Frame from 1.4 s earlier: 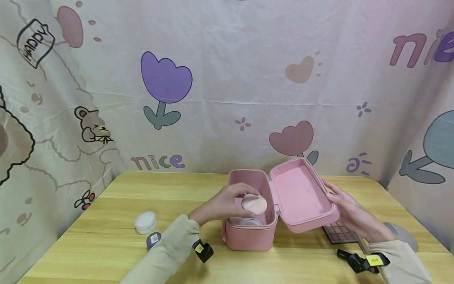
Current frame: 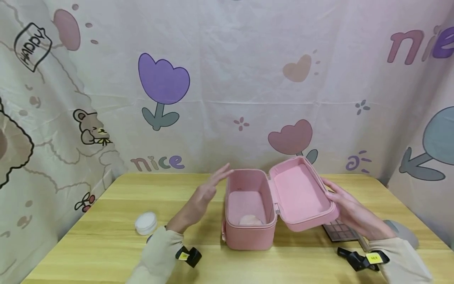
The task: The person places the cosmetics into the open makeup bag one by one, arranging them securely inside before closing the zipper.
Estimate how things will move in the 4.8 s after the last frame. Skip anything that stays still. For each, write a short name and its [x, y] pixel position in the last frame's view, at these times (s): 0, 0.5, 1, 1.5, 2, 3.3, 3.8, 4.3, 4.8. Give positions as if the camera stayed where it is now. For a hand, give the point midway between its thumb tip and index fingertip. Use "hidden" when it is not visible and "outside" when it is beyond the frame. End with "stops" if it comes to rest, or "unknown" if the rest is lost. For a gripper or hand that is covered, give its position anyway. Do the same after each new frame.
left hand: [218, 178] [155, 158] [147, 160] [175, 176] [173, 184] [138, 190] [135, 198] [138, 209] [138, 216]

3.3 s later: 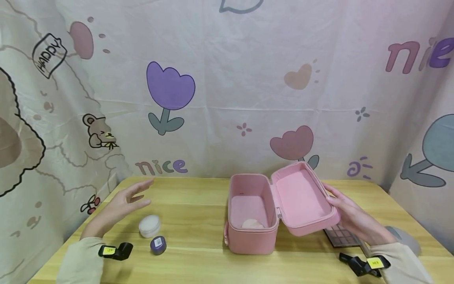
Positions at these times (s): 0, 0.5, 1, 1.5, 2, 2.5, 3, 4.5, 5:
clear jar with white lid: [150, 226] [150, 226] [150, 226] [150, 226] [149, 227] [150, 226] [152, 221] [171, 197] [177, 194]
left hand: [144, 191] [140, 200] [143, 210] [143, 218] [143, 224] [143, 229] [144, 220] [162, 194] [169, 191]

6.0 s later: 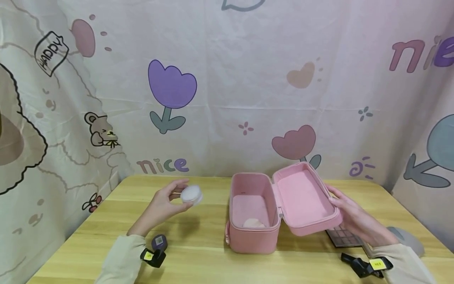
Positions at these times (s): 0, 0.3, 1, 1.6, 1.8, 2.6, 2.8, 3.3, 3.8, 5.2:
clear jar with white lid: [192, 196] [194, 195] [204, 200] [215, 207] [216, 208] [225, 202] [227, 201] [239, 202] [253, 206] [244, 208]
left hand: [185, 194] [188, 195] [199, 201] [210, 209] [212, 208] [221, 203] [223, 202] [235, 198] [250, 204] [244, 195]

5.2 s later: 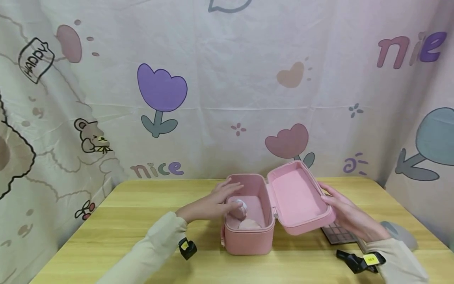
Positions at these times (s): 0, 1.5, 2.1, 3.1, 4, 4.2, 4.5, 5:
small purple jar: [156, 250] [156, 250] [156, 250] [155, 243] [154, 237] [156, 234] [158, 233] [162, 232]
left hand: [238, 196] [167, 198] [163, 219] [154, 240] [152, 238] [153, 235] [155, 232] [159, 232]

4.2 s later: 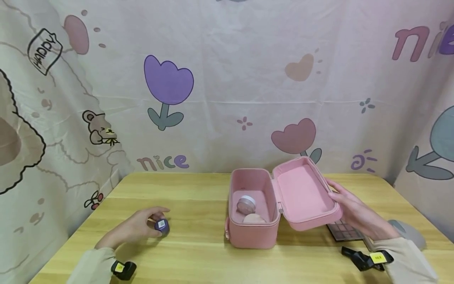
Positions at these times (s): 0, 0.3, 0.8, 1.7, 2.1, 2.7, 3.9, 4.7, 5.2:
small purple jar: [162, 226] [164, 225] [168, 224] [188, 224] [199, 214] [217, 207] [247, 205] [257, 216] [262, 210]
left hand: [159, 227] [161, 224] [165, 224] [186, 225] [195, 215] [214, 207] [244, 206] [253, 212] [252, 207]

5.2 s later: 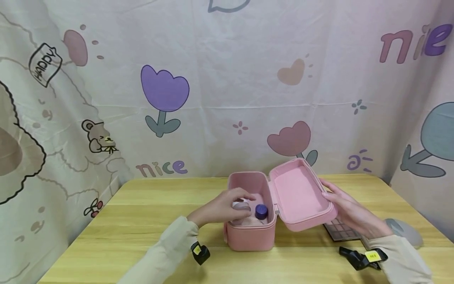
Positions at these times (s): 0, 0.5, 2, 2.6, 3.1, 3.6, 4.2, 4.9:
pink makeup bag: [271, 210] [271, 211] [259, 210] [248, 209] [239, 209] stops
left hand: [249, 209] [227, 192] [212, 202] [201, 203] [193, 201] stops
right hand: [319, 187] [320, 187] [307, 189] [298, 193] [289, 196] [313, 182] [354, 191] unknown

